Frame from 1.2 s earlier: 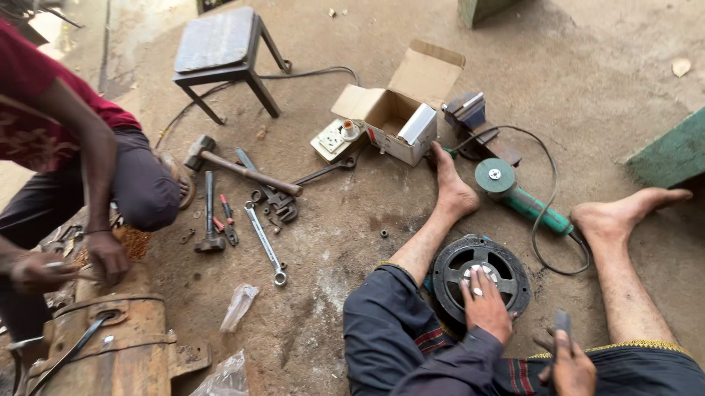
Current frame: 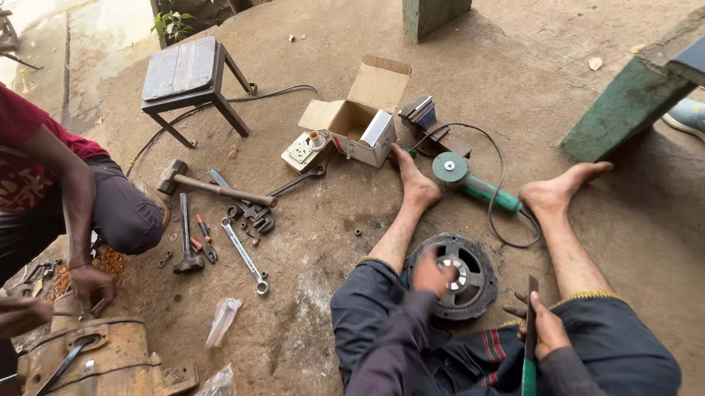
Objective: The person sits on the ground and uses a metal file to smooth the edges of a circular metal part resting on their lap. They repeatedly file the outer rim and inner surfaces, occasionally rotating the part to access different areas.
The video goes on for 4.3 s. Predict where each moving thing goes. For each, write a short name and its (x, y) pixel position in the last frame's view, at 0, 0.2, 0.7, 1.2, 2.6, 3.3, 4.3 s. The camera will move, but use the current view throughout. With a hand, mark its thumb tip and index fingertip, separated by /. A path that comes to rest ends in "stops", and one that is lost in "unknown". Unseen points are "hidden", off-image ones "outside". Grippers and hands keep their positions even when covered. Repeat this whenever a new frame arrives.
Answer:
metal file with green handle: (531, 339) (541, 356) (493, 387) (474, 373) (491, 361) (500, 368) (487, 366)
left hand: (437, 165)/(388, 126) (427, 192)/(397, 162) outside (472, 391)/outside (386, 365)/(396, 394) (381, 363)/(396, 381) (383, 363)/(398, 377)
right hand: (534, 288)/(517, 292) (546, 310)/(527, 312) (499, 348)/(485, 348) (483, 328)/(469, 335) (492, 318)/(481, 331) (498, 325)/(488, 343) (492, 327)/(482, 344)

